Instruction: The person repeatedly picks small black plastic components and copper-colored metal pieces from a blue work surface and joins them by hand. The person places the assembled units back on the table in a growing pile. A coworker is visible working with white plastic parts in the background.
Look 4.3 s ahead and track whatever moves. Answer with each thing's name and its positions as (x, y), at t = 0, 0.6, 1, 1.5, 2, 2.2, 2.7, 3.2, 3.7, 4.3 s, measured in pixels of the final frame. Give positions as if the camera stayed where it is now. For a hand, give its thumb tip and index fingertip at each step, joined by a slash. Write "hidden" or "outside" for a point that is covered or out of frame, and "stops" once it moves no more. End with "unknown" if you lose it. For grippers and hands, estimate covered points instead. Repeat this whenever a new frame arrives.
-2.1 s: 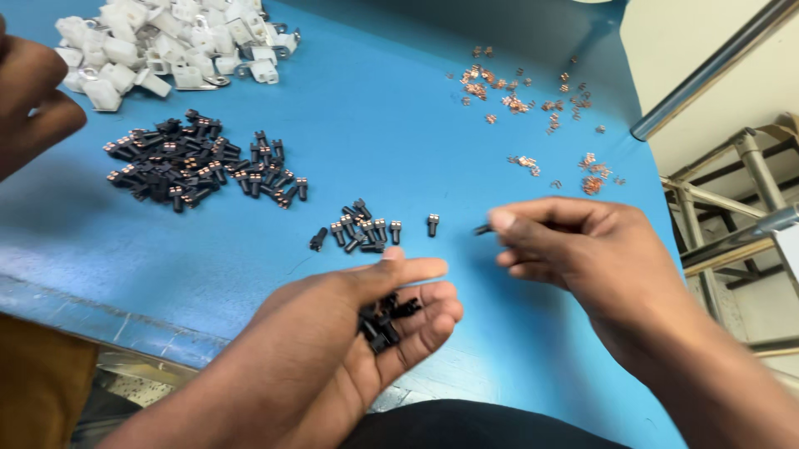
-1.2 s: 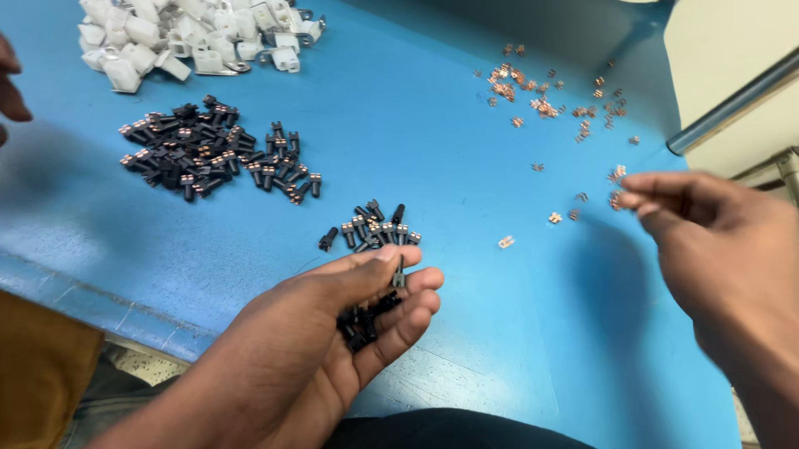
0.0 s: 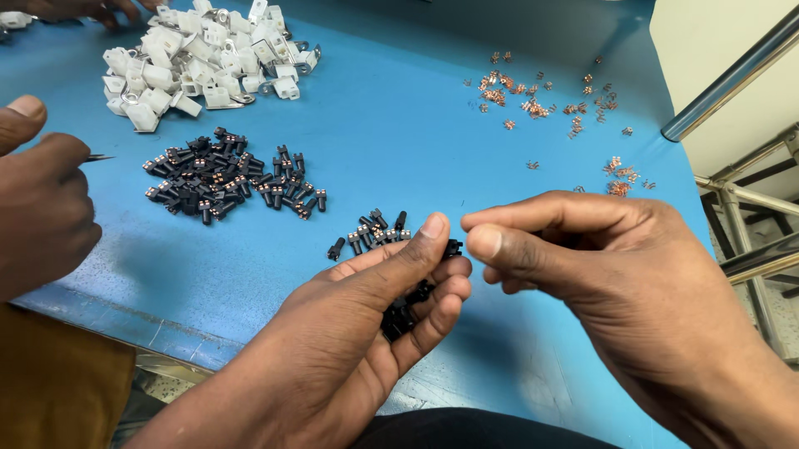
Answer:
handful of black plastic parts: (404, 312) (410, 322) (409, 319) (386, 339) (376, 321) (396, 315) (405, 313) (404, 322) (396, 324) (375, 320)
black plastic plunger: (452, 248) (474, 256) (470, 255) (456, 268) hidden hidden hidden hidden hidden hidden
black plastic plunger: hidden hidden hidden hidden (406, 266) (441, 250) (464, 246) (473, 266) (445, 270) (471, 256)
small copper clip: (552, 213) (552, 213) (552, 213) (552, 213) (552, 213) (544, 218) (476, 245) (479, 264) (479, 259) (479, 254)
left hand: (430, 226)/(451, 257) (450, 234)/(468, 260) (449, 231)/(464, 258) (413, 280)/(434, 302) (370, 265)/(397, 285) (423, 228)/(446, 258) (437, 225)/(460, 265) (448, 243)/(458, 289) (423, 254)/(439, 291) (396, 232)/(421, 268)
right hand: (497, 239)/(485, 232) (502, 240)/(468, 251) (498, 242)/(471, 253) (472, 255)/(465, 260) (559, 221)/(564, 211) (548, 224)/(554, 227) (504, 251)/(489, 245) (510, 266)/(500, 260) (462, 258)/(450, 253) (575, 218)/(571, 206)

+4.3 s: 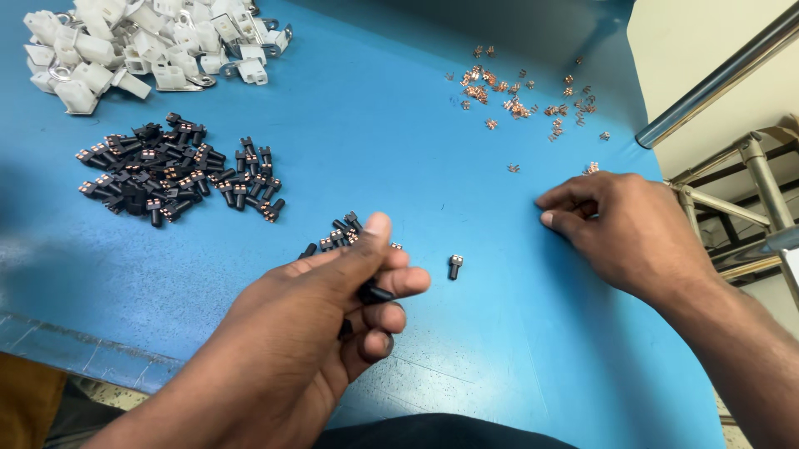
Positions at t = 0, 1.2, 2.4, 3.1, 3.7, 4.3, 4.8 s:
handful of black plastic parts: (347, 328) (365, 305) (353, 302) (358, 294) (370, 304) (385, 292) (382, 300)
black plastic plunger: (375, 293) (432, 228) (452, 260) (435, 297) stops
black plastic plunger: hidden hidden (374, 285) (402, 223) (427, 216) (459, 207) (448, 239)
small copper clip: (541, 210) (453, 218) hidden hidden hidden hidden hidden
small copper clip: hidden hidden hidden (449, 205) (456, 204) (465, 201) hidden
left hand: (371, 236)/(396, 272) (398, 218)/(412, 238) (341, 247)/(369, 247) (379, 210)/(407, 228) (405, 223)/(433, 255) (425, 188)/(452, 205) (413, 226)/(423, 251)
right hand: (551, 221)/(547, 208) (485, 224)/(461, 224) (467, 245)/(467, 245) (490, 204)/(458, 214) (454, 251)/(443, 230) (500, 189)/(467, 210) (454, 241)/(431, 226)

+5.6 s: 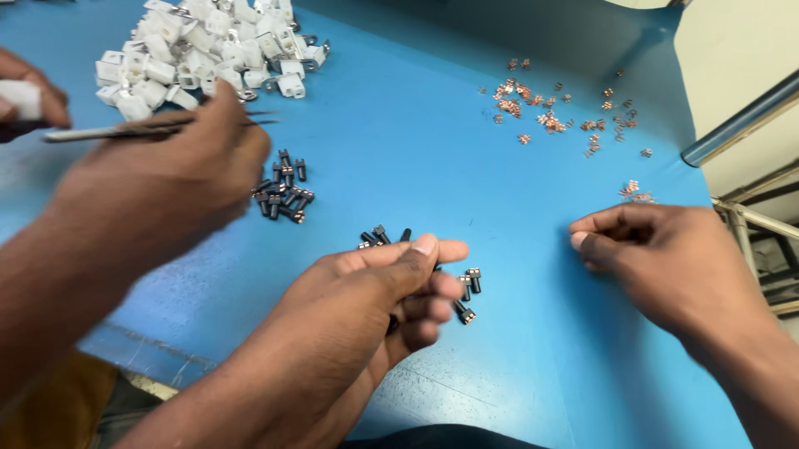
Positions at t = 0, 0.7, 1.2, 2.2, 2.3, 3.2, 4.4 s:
black plastic plunger: hidden (512, 240) (468, 242) (475, 309) stops
black plastic plunger: (392, 324) (407, 335) (373, 336) hidden hidden hidden hidden
small copper clip: (573, 233) (533, 249) hidden hidden hidden hidden hidden
left hand: (423, 243)/(442, 264) (472, 254)/(494, 243) (426, 256)/(452, 249) (353, 303)/(352, 293) (359, 299)/(357, 293) (359, 283)/(373, 294) (360, 290)/(367, 281)
right hand: (585, 243)/(584, 240) (569, 229)/(552, 262) (500, 264)/(465, 246) (661, 230)/(655, 202) (624, 243)/(612, 222) (638, 269)/(593, 239) (680, 345)/(637, 336)

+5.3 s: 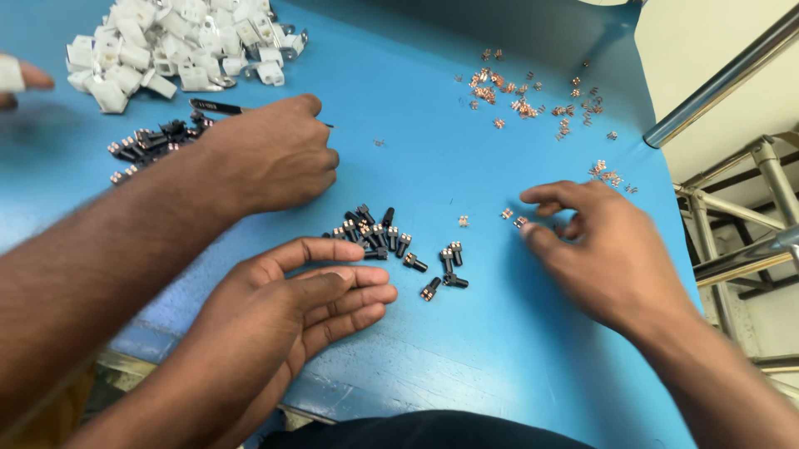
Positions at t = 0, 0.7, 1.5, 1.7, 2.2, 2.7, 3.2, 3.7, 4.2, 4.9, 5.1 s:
black plastic plunger: hidden hidden (378, 264) (407, 232) (461, 175) (454, 187) (433, 192) (420, 236) (458, 252) (464, 232) (442, 219)
small copper clip: hidden hidden hidden (463, 210) (463, 157) (451, 178) (433, 181) (445, 210) (460, 245) (443, 219) (439, 212)
left hand: (347, 271)/(356, 258) (347, 269)/(358, 261) (366, 240)/(379, 265) (381, 228)/(402, 241) (425, 185)/(455, 177) (424, 201)/(452, 195) (404, 190)/(432, 194) (378, 236)/(393, 233) (424, 272)/(429, 261) (432, 240)/(437, 242) (413, 218)/(428, 222)
right hand: (531, 235)/(529, 208) (594, 258)/(589, 234) (439, 193)/(439, 189) (480, 199)/(464, 189) (514, 165)/(482, 150) (485, 194)/(475, 166) (473, 197)/(449, 180) (466, 212)/(441, 180) (506, 246)/(477, 201) (505, 246)/(493, 209) (478, 228)/(452, 197)

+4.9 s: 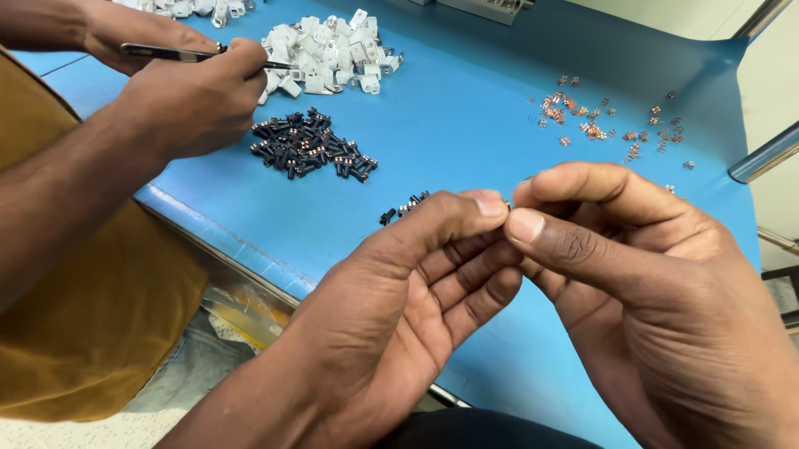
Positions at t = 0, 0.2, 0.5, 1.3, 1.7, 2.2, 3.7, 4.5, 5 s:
black plastic plunger: (508, 207) (492, 200) (498, 210) (514, 243) (541, 290) hidden hidden hidden hidden
left hand: (480, 206)/(485, 216) (467, 192)/(481, 202) (482, 229)/(486, 234) (479, 241)/(481, 249) (515, 305)/(520, 322) (380, 197)/(397, 207) (212, 126)/(241, 115) (401, 51)/(419, 57) (444, 220)/(463, 225)
right hand: (541, 222)/(536, 193) (522, 209)/(505, 186) (536, 222)/(516, 232) (539, 234)/(508, 238) (553, 286)/(552, 284) (410, 185)/(406, 169) (486, 308)/(476, 289) (489, 299)/(481, 283) (534, 253)/(530, 236)

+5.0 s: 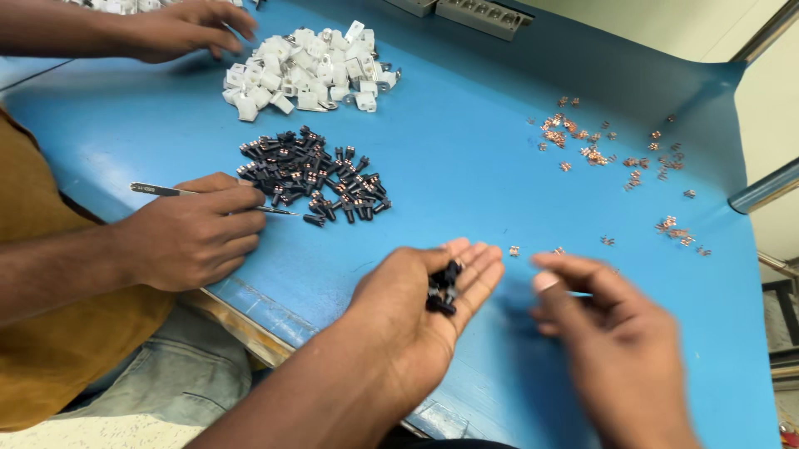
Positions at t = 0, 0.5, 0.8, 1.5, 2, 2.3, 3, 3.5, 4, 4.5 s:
handful of black plastic parts: (443, 288) (474, 275) (482, 311) (449, 361) (433, 327) (452, 336) (440, 366) (391, 349) (406, 323) (409, 321)
black plastic plunger: hidden hidden hidden (517, 321) (494, 265) (516, 277) (513, 319) (457, 284) hidden hidden
black plastic plunger: hidden hidden hidden hidden hidden hidden hidden hidden (440, 285) (462, 263)
left hand: (442, 248)/(461, 252) (469, 242)/(496, 237) (508, 250)/(525, 268) (496, 309)/(512, 321) (466, 265)/(483, 279) (487, 269)/(511, 293) (492, 309)/(506, 347) (407, 302)/(420, 320) (422, 257)/(439, 282) (435, 251)/(461, 274)
right hand: (534, 285)/(529, 266) (484, 299)/(485, 297) (542, 276)/(546, 274) (559, 318)/(552, 315) (513, 254)/(516, 260) (561, 274)/(536, 277) (539, 323)/(521, 322) (458, 275)/(461, 282) (563, 264)/(570, 256) (498, 269)/(479, 252)

